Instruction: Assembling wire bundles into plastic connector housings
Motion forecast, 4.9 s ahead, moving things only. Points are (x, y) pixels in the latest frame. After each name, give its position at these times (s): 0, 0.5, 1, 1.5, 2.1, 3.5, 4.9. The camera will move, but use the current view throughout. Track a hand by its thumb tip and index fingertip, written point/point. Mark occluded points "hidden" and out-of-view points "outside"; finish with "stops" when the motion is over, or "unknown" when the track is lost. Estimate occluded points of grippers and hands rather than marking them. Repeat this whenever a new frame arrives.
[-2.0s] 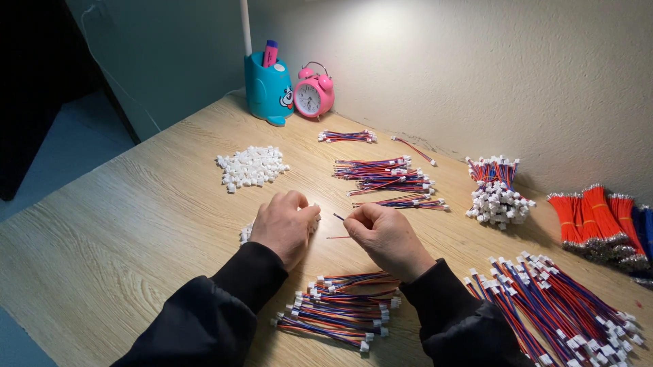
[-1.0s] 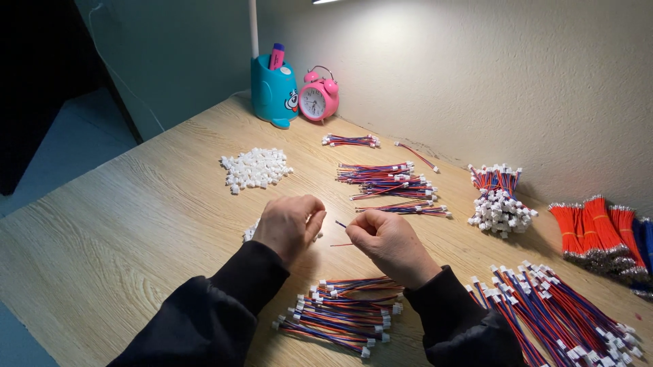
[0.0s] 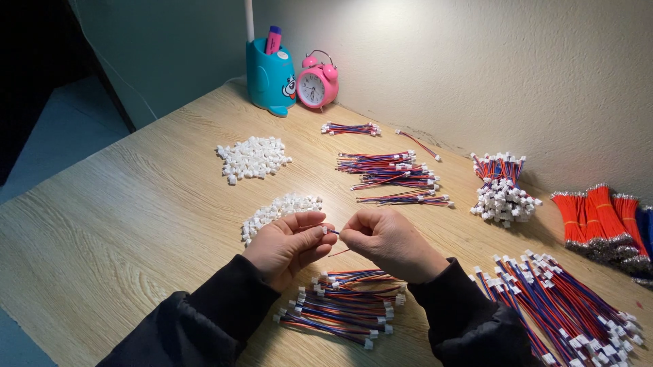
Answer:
red and blue wire pair with white plug: (342, 241) (342, 242) (342, 247) (338, 253) (353, 232) (348, 235) (357, 265)
left hand: (322, 229)/(325, 219) (322, 230)/(324, 219) (326, 236)/(325, 221) (324, 236)/(325, 221) (321, 229)/(322, 215) (319, 233)/(320, 218) (327, 223)/(324, 199)
right hand: (347, 236)/(346, 240) (346, 238)/(344, 241) (345, 239)/(345, 244) (338, 237)/(338, 244) (343, 233)/(342, 236) (335, 234)/(338, 237) (407, 173)/(406, 170)

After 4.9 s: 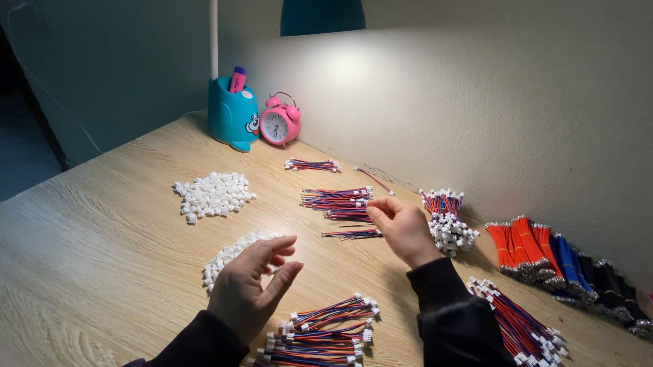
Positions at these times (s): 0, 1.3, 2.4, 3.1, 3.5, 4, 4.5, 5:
red and blue wire pair with white plug: (361, 225) (308, 280) (313, 269) (308, 275) (312, 276) (314, 277) (315, 276) (313, 283)
small white connector housing: hidden hidden hidden hidden hidden hidden (292, 260) (296, 272)
left hand: (298, 265)/(294, 241) (302, 273)/(303, 279) (296, 270)/(296, 274) (294, 266)/(295, 268) (275, 251)/(276, 250) (288, 263)/(283, 269) (295, 260)/(293, 259) (294, 266)/(301, 265)
right hand: (369, 211)/(368, 207) (315, 276)/(310, 281) (311, 272)/(306, 268) (312, 271)/(310, 274) (316, 271)/(314, 276) (321, 274)/(317, 277) (323, 274)/(319, 279) (317, 279)/(315, 283)

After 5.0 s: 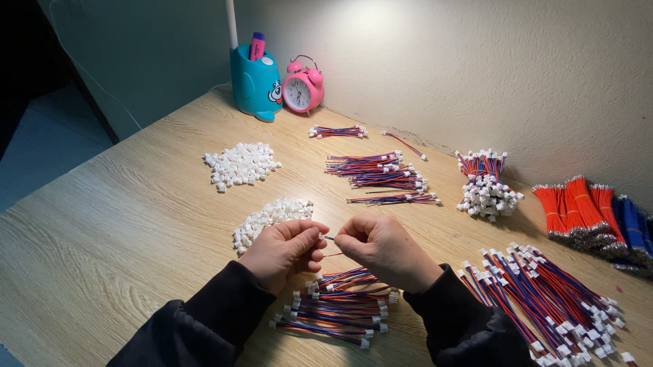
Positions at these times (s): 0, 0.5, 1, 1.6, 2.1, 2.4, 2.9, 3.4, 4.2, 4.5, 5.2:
red and blue wire pair with white plug: (337, 246) (336, 247) (335, 256) (334, 252) (342, 239) (346, 238) (345, 238) (343, 237) (342, 239) (353, 261) (357, 281)
left hand: (319, 230)/(327, 230) (321, 235)/(329, 235) (325, 241)/(329, 239) (325, 236)/(327, 233) (315, 227)/(318, 227) (315, 228)/(316, 224) (315, 227)/(316, 224) (316, 229)/(316, 224) (322, 230)/(321, 223) (328, 252)/(335, 254) (356, 304)/(358, 277)
right hand: (341, 242)/(340, 246) (340, 244)/(339, 248) (336, 246)/(339, 251) (337, 243)/(333, 245) (332, 242)/(333, 243) (337, 239)/(340, 242) (335, 239)/(340, 242) (333, 238)/(337, 242) (332, 238)/(333, 240) (415, 196)/(412, 192) (402, 196)/(403, 189)

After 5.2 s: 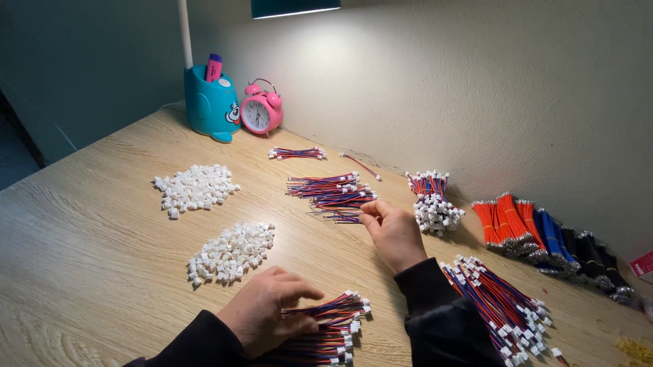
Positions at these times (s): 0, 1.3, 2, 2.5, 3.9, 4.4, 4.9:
red and blue wire pair with white plug: (344, 214) (305, 242) (301, 245) (307, 236) (294, 250) (290, 252) (288, 254)
red and blue wire pair with white plug: hidden (352, 228) (316, 233) stops
left hand: (319, 329)/(320, 301) (285, 255)/(290, 251) (291, 259)/(297, 265) (275, 252)/(276, 255) (273, 248)/(275, 249) (277, 250)/(277, 253) (277, 250)/(277, 254)
right hand: (360, 217)/(361, 210) (305, 250)/(303, 242) (294, 249)/(292, 246) (333, 215)/(332, 216) (295, 253)/(294, 257) (288, 255)/(288, 259) (288, 256)/(289, 262)

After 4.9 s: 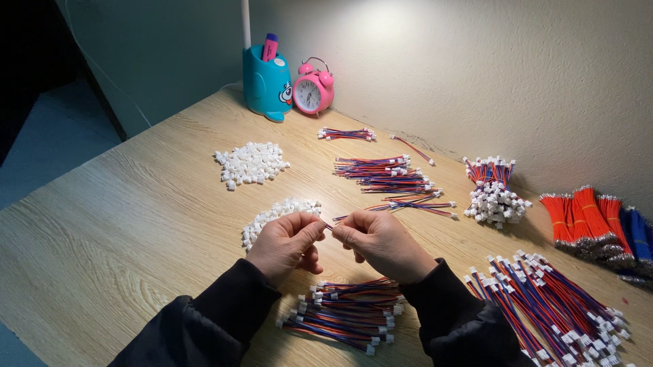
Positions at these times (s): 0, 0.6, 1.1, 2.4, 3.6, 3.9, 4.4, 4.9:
red and blue wire pair with white plug: (335, 229) (331, 231) (337, 235) (339, 241) (339, 245) (337, 247) (337, 247) (334, 242)
left hand: (324, 224)/(324, 228) (320, 222)/(321, 221) (311, 222)/(310, 219) (322, 234)/(325, 227) (325, 237)/(326, 229) (325, 237)/(325, 230) (323, 233)/(325, 227) (323, 230)/(321, 220)
right hand: (334, 231)/(335, 237) (333, 233)/(331, 235) (342, 235)/(340, 235) (344, 242)/(341, 243) (339, 238)/(341, 243) stops

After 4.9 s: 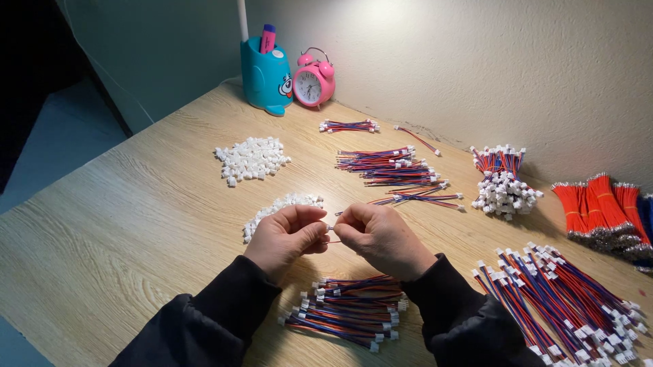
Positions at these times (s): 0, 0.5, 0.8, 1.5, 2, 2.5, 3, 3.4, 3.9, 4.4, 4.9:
red and blue wire pair with white plug: (337, 236) (334, 237) (334, 233) (333, 231) (334, 234) (331, 238) (328, 240) (340, 225) (349, 225) stops
small white connector housing: (329, 226) (326, 226) (327, 222) (318, 220) (320, 223) (323, 226) (322, 225) (319, 218) (316, 215) (319, 220) (319, 221)
left hand: (325, 225)/(324, 214) (324, 223)/(322, 212) (324, 222)/(327, 220) (313, 214)/(320, 218) (315, 218)/(323, 223) (321, 221)/(325, 227) (321, 222)/(324, 227) (316, 214)/(319, 216) (311, 210)/(315, 211) (314, 215)/(320, 215) (315, 218)/(320, 217)
right hand: (338, 231)/(335, 232) (337, 228)/(333, 230) (334, 226)/(334, 228) (334, 226)/(332, 228) (333, 228)/(330, 228) (330, 231)/(329, 233) (328, 230)/(326, 233) (324, 226)/(323, 223) (323, 228)/(320, 226) (330, 223)/(333, 225) (328, 222)/(331, 227)

